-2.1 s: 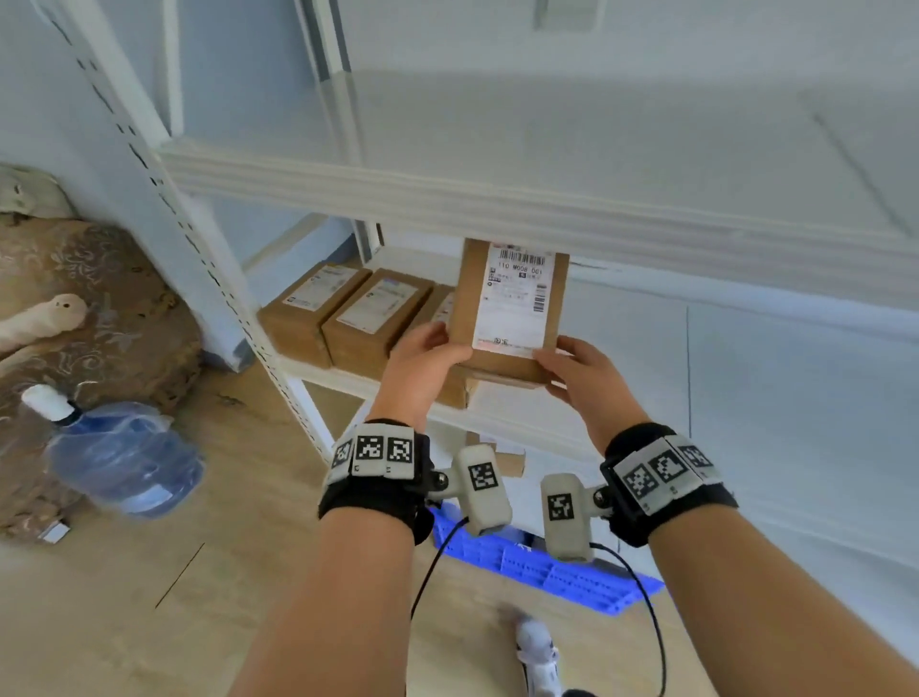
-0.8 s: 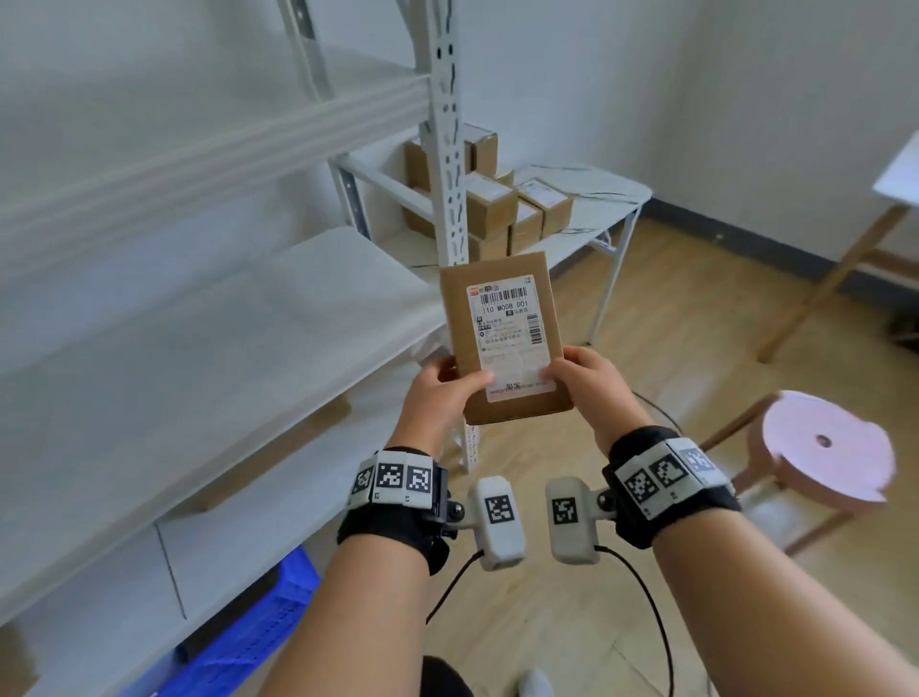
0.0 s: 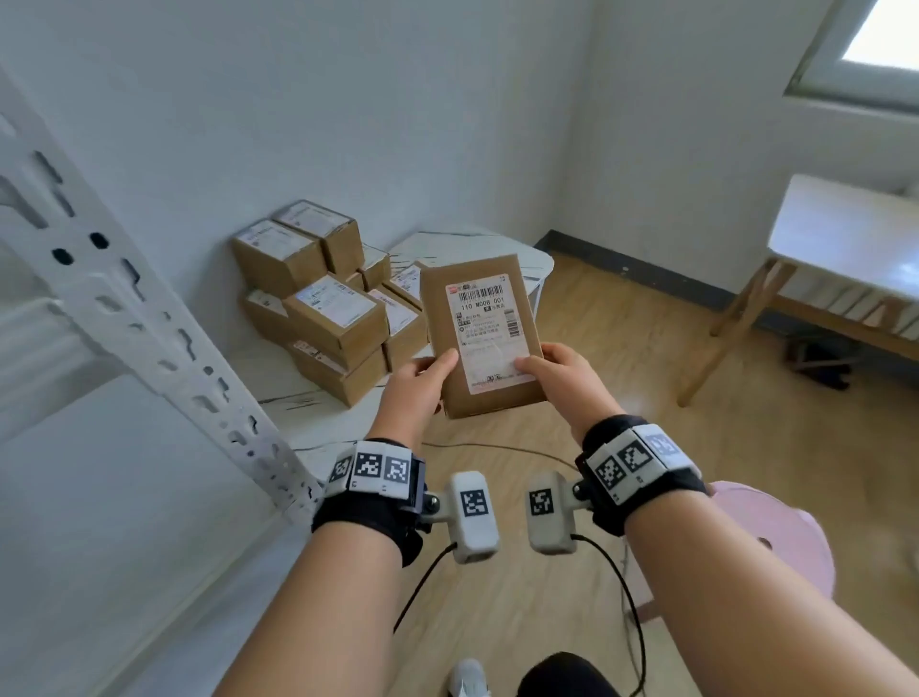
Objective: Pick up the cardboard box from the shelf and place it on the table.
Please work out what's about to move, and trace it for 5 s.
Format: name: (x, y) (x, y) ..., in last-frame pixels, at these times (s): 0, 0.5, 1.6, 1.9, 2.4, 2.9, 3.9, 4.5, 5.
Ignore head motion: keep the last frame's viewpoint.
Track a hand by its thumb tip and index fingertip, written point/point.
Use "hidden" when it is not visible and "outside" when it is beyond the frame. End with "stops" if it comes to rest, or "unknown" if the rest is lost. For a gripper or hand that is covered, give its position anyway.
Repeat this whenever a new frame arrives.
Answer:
wide cardboard box with red-logo label: (484, 335) (420, 254) (389, 269) stops
left hand: (455, 348)/(451, 359) (390, 256)/(395, 282) (349, 267)/(347, 264) (337, 307)/(331, 303) (299, 500)/(290, 483) outside unknown
right hand: (519, 357)/(520, 344) (446, 252)/(446, 252) (390, 231)/(378, 227) (369, 266)/(353, 266) (338, 421)/(318, 424) outside unknown

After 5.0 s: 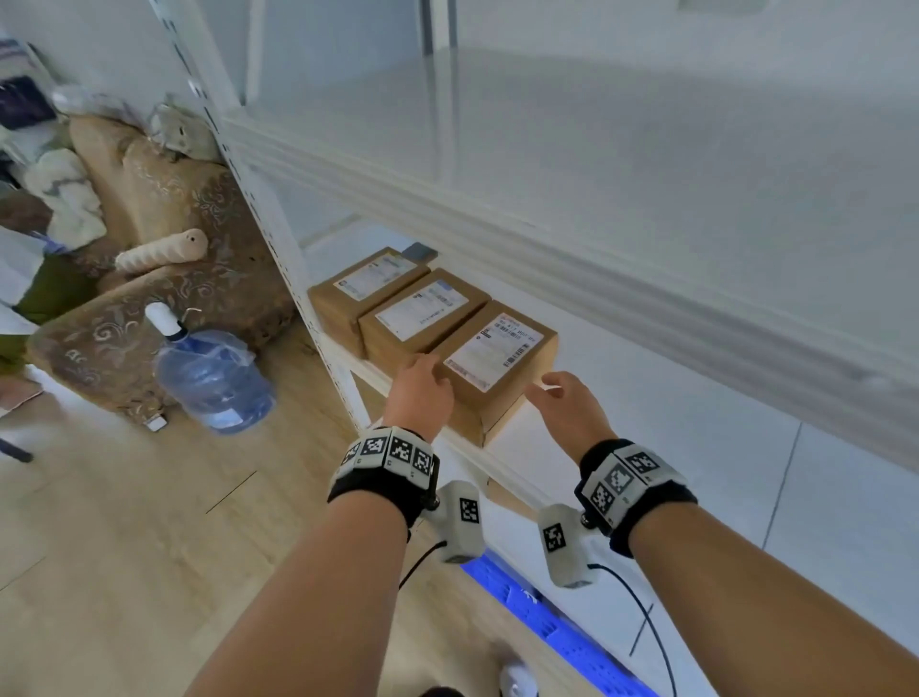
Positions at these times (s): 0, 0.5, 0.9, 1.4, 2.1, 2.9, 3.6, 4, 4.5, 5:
cardboard box with red-logo label: (495, 365) (516, 373) (622, 446) outside hidden hidden hidden hidden hidden hidden
left hand: (438, 376)/(435, 349) (471, 393)/(458, 386) (579, 452)/(558, 431) outside unknown
right hand: (528, 382)/(542, 375) (527, 393)/(544, 400) (625, 496)/(646, 489) outside unknown

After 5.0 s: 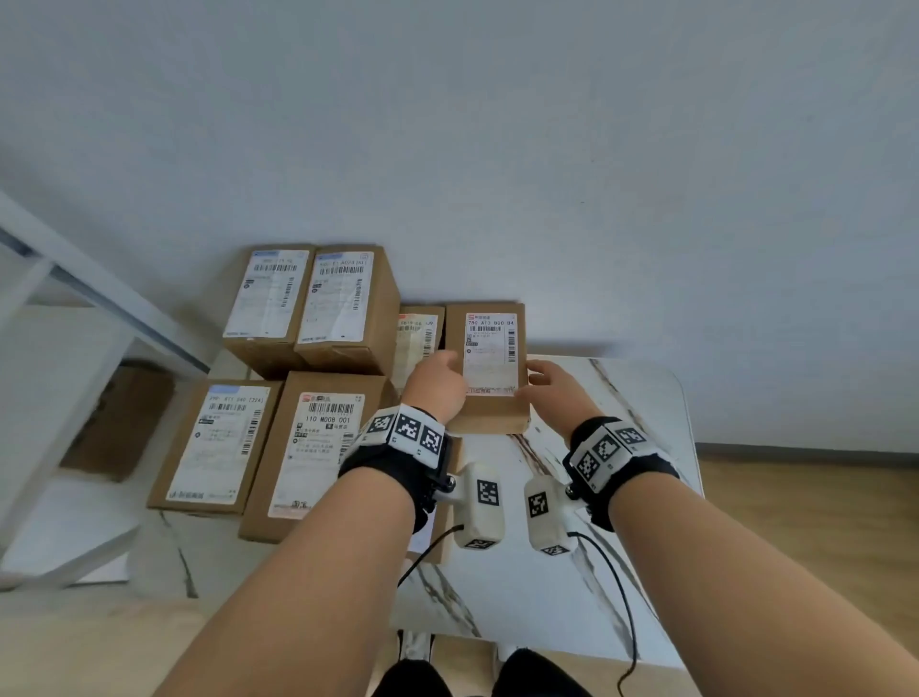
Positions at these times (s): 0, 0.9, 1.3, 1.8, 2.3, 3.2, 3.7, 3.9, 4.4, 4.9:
left hand: (452, 381)/(453, 349) (201, 443)/(217, 407) outside outside outside outside outside outside outside outside
right hand: (519, 397)/(519, 368) (305, 399)/(299, 377) (21, 644)/(32, 606) outside outside outside outside outside outside outside

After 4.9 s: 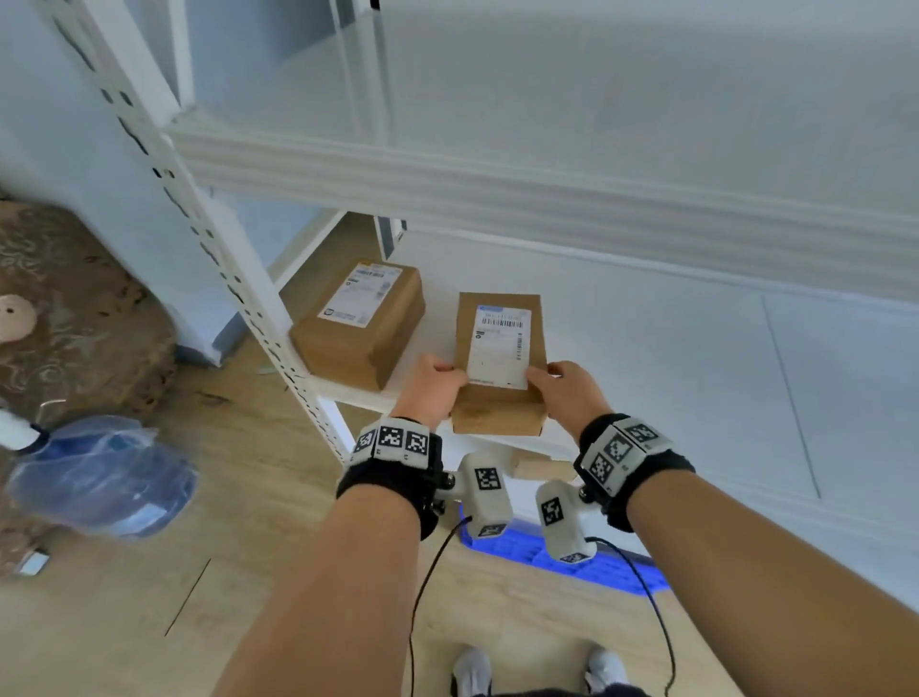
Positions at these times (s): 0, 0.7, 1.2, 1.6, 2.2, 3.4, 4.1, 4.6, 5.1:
cardboard box with blue-logo label: (500, 361) (788, 445) outside outside outside outside outside outside outside
left hand: (475, 379)/(467, 379) (773, 505)/(764, 454) outside outside outside outside outside outside outside
right hand: (530, 367)/(534, 376) (857, 506)/(851, 495) outside outside outside outside outside outside outside

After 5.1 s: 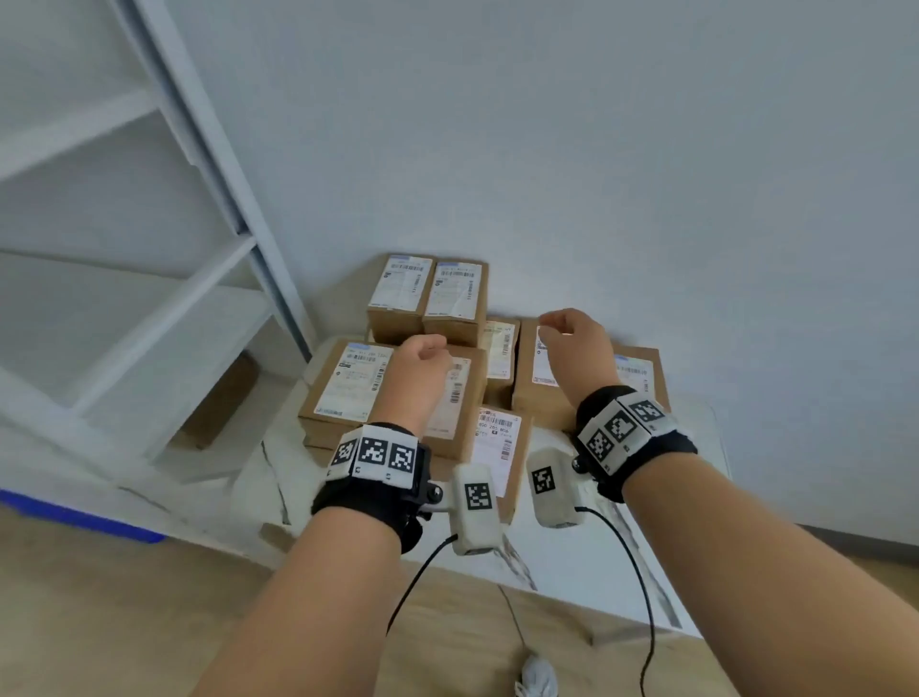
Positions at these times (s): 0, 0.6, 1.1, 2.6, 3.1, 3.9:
left hand: (445, 350)/(449, 335) outside outside outside outside outside
right hand: (550, 328)/(539, 318) (86, 500)/(98, 469) outside outside outside outside

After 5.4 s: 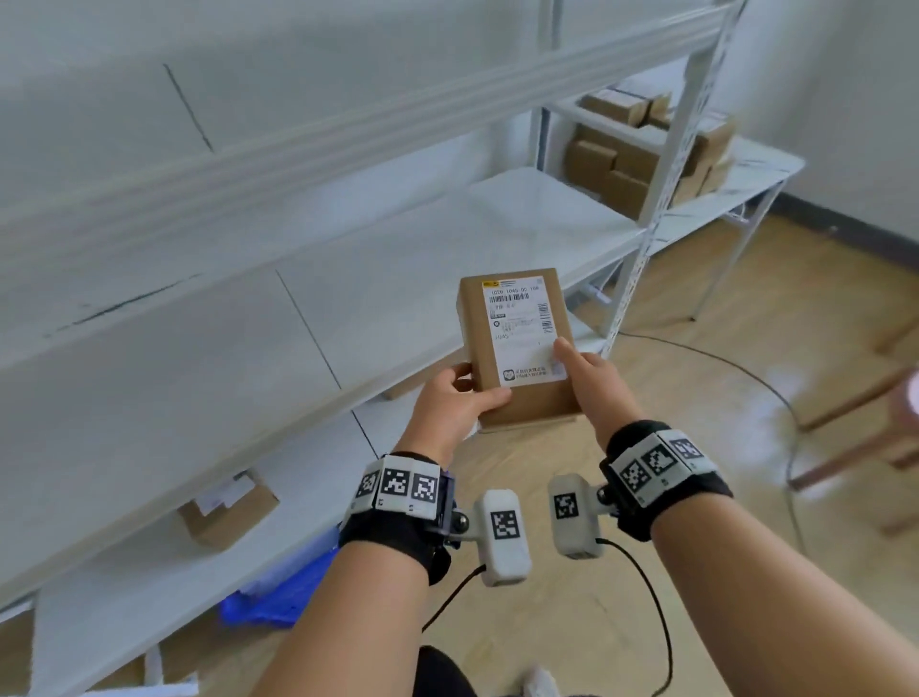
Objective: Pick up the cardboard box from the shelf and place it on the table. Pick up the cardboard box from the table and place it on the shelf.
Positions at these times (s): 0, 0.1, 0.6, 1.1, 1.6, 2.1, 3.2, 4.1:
cardboard box with yellow-logo label: (518, 346) (566, 341) (722, 256) (818, 206) (848, 155) (831, 117) (795, 100) (850, 78)
left hand: (511, 389)/(484, 364) (557, 380)/(528, 356) (692, 283)/(677, 267) (786, 224)/(773, 216) (835, 174)/(819, 173) (827, 132)/(808, 141) (773, 130)/(751, 134) (764, 144)/(743, 150)
right hand: (558, 340)/(553, 356) (606, 337)/(595, 354) (754, 254)/(740, 278) (851, 204)/(834, 228) (873, 151)/(862, 174) (849, 119)/(847, 132) (787, 114)/(777, 115) (767, 101)/(746, 100)

